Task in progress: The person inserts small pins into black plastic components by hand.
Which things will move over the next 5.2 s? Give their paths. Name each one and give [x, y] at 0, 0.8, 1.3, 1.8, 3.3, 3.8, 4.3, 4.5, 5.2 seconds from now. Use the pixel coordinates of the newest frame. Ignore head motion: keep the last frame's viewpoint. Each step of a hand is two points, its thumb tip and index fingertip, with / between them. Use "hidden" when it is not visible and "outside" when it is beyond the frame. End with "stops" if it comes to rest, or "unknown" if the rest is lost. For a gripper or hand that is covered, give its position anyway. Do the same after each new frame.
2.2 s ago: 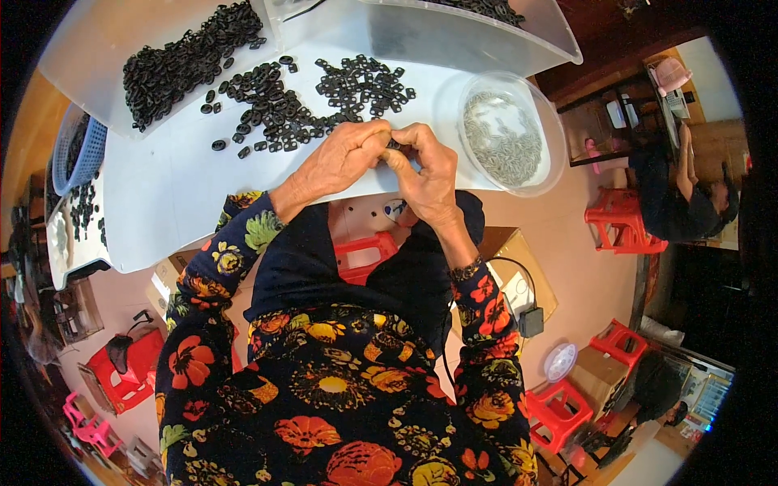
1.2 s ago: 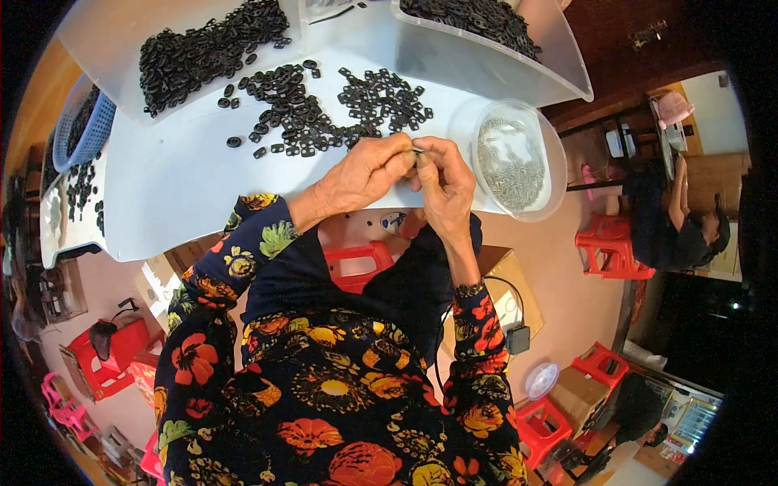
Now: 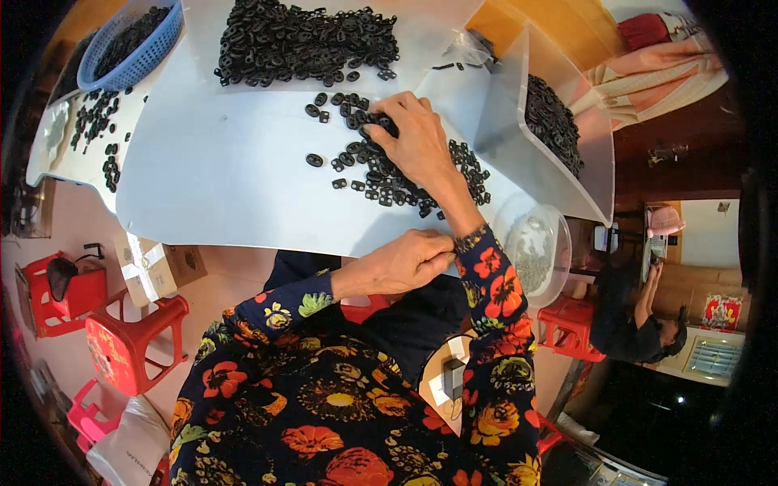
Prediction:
small black slotted plastic piece: hidden hidden hidden hidden hidden hidden [444, 177] [438, 210] [441, 219]
left hand: [451, 259]/[451, 257] [448, 260]/[444, 259] [444, 258]/[438, 258] [440, 256]/[435, 256] [442, 253]/[437, 252] [442, 253]/[437, 254] [434, 233]/[433, 236] [436, 216]/[436, 220] [434, 222]/[437, 226]
right hand: [374, 132]/[381, 112] [382, 131]/[378, 121] [434, 163]/[428, 152] [450, 161]/[448, 152] [434, 171]/[432, 159] [431, 170]/[433, 163] [450, 182]/[450, 175] [448, 211]/[450, 207] [450, 224]/[449, 224]

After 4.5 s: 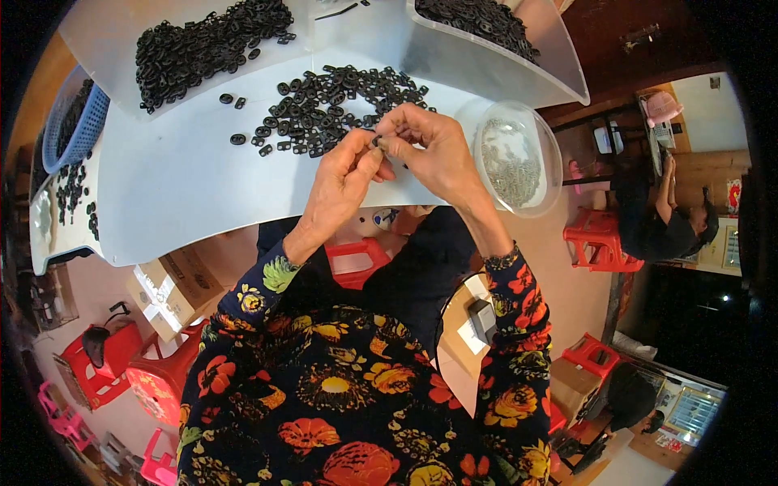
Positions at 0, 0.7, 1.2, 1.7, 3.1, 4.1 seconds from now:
small black slotted plastic piece: [378, 142] [388, 152] [380, 164] [384, 167] [385, 166] [396, 170]
left hand: [378, 149]/[382, 154] [380, 157]/[389, 161] [378, 163]/[385, 171] [379, 166]/[384, 173] [377, 170]/[385, 173] [386, 176]/[382, 180]
right hand: [388, 139]/[388, 134] [398, 154]/[399, 154] [452, 148]/[451, 144] [519, 134]/[513, 127] [508, 134]/[508, 127] [406, 167]/[408, 151]

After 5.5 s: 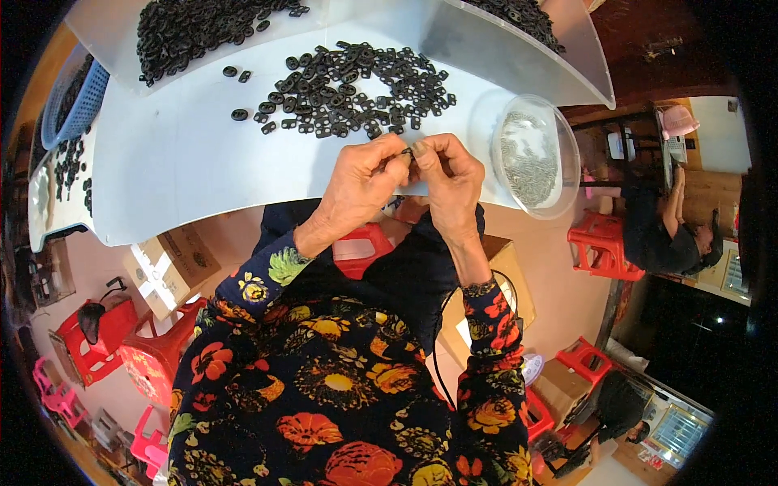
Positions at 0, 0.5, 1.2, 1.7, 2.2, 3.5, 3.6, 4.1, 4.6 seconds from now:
left hand: [402, 159]/[398, 169] [403, 159]/[403, 170] [339, 103]/[337, 96] [339, 108]/[341, 89] [350, 111]/[359, 96] [398, 140]/[404, 136] [398, 137]/[406, 135] [399, 130]/[408, 129] [397, 136]/[409, 125]
right hand: [415, 146]/[412, 152] [418, 148]/[415, 151] [416, 151]/[418, 147] [409, 158]/[413, 153] [411, 159]/[415, 150] [428, 146]/[428, 140] stops

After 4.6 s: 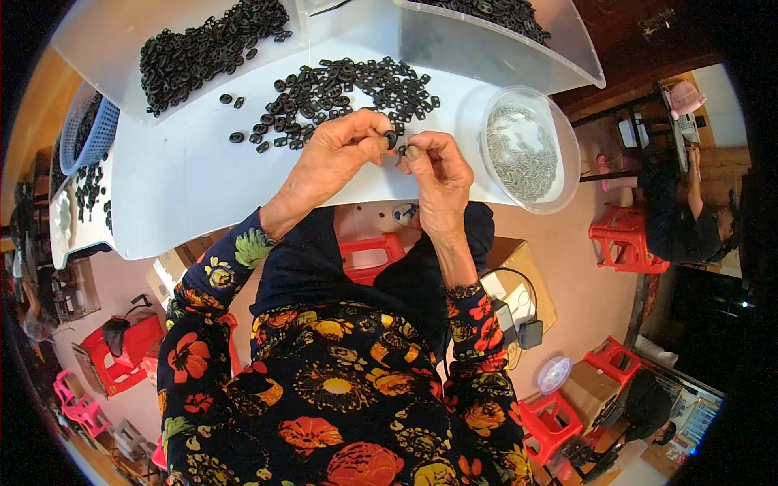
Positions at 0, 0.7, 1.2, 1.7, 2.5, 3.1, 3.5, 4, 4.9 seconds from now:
left hand: [381, 143]/[392, 131] [383, 133]/[392, 128] [383, 129]/[391, 138] [386, 138]/[390, 138] [393, 136]/[399, 143] [394, 140]/[393, 149] [393, 138]/[388, 153] stops
right hand: [407, 150]/[411, 143] [406, 152]/[410, 144] [401, 155]/[406, 145] [404, 152]/[412, 134] [408, 151]/[416, 130] [409, 152]/[415, 134] [402, 155]/[409, 130] [392, 160]/[401, 127] [408, 148]/[411, 126]

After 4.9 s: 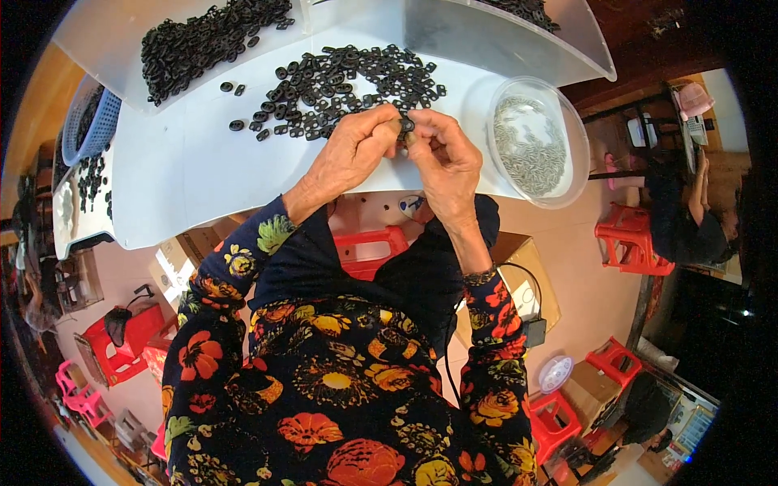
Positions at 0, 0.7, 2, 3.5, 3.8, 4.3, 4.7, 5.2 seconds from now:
black oval plastic ring: [406, 125] [407, 131] [410, 141] hidden hidden hidden hidden hidden
left hand: [392, 125]/[389, 140] [394, 126]/[388, 143] [400, 137]/[388, 146] [398, 149]/[403, 153] [399, 148]/[403, 149] [399, 155]/[406, 152] [397, 156]/[406, 156] [386, 138]/[393, 138]
right hand: [412, 138]/[415, 114] [396, 148]/[406, 120] [407, 144]/[414, 132] [401, 60]/[397, 50] [370, 72]/[361, 62] [398, 84]/[393, 76] [375, 85]/[373, 76] [393, 93]/[388, 86]

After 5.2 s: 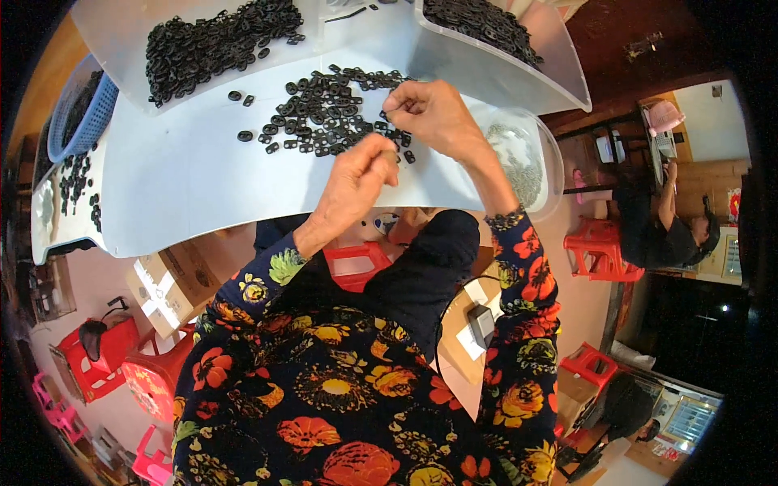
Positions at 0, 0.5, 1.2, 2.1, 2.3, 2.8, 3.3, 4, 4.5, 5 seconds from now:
small black slotted plastic piece: [384, 115] [400, 141] [397, 154] stops
right hand: [393, 116]/[388, 110] [406, 136]/[405, 136] [408, 155]/[406, 149] [499, 141]/[496, 136] [497, 140]/[499, 140] [480, 144]/[476, 130] [415, 156]/[413, 149] [413, 154]/[414, 144] [411, 155]/[410, 144] [407, 151]/[408, 162]

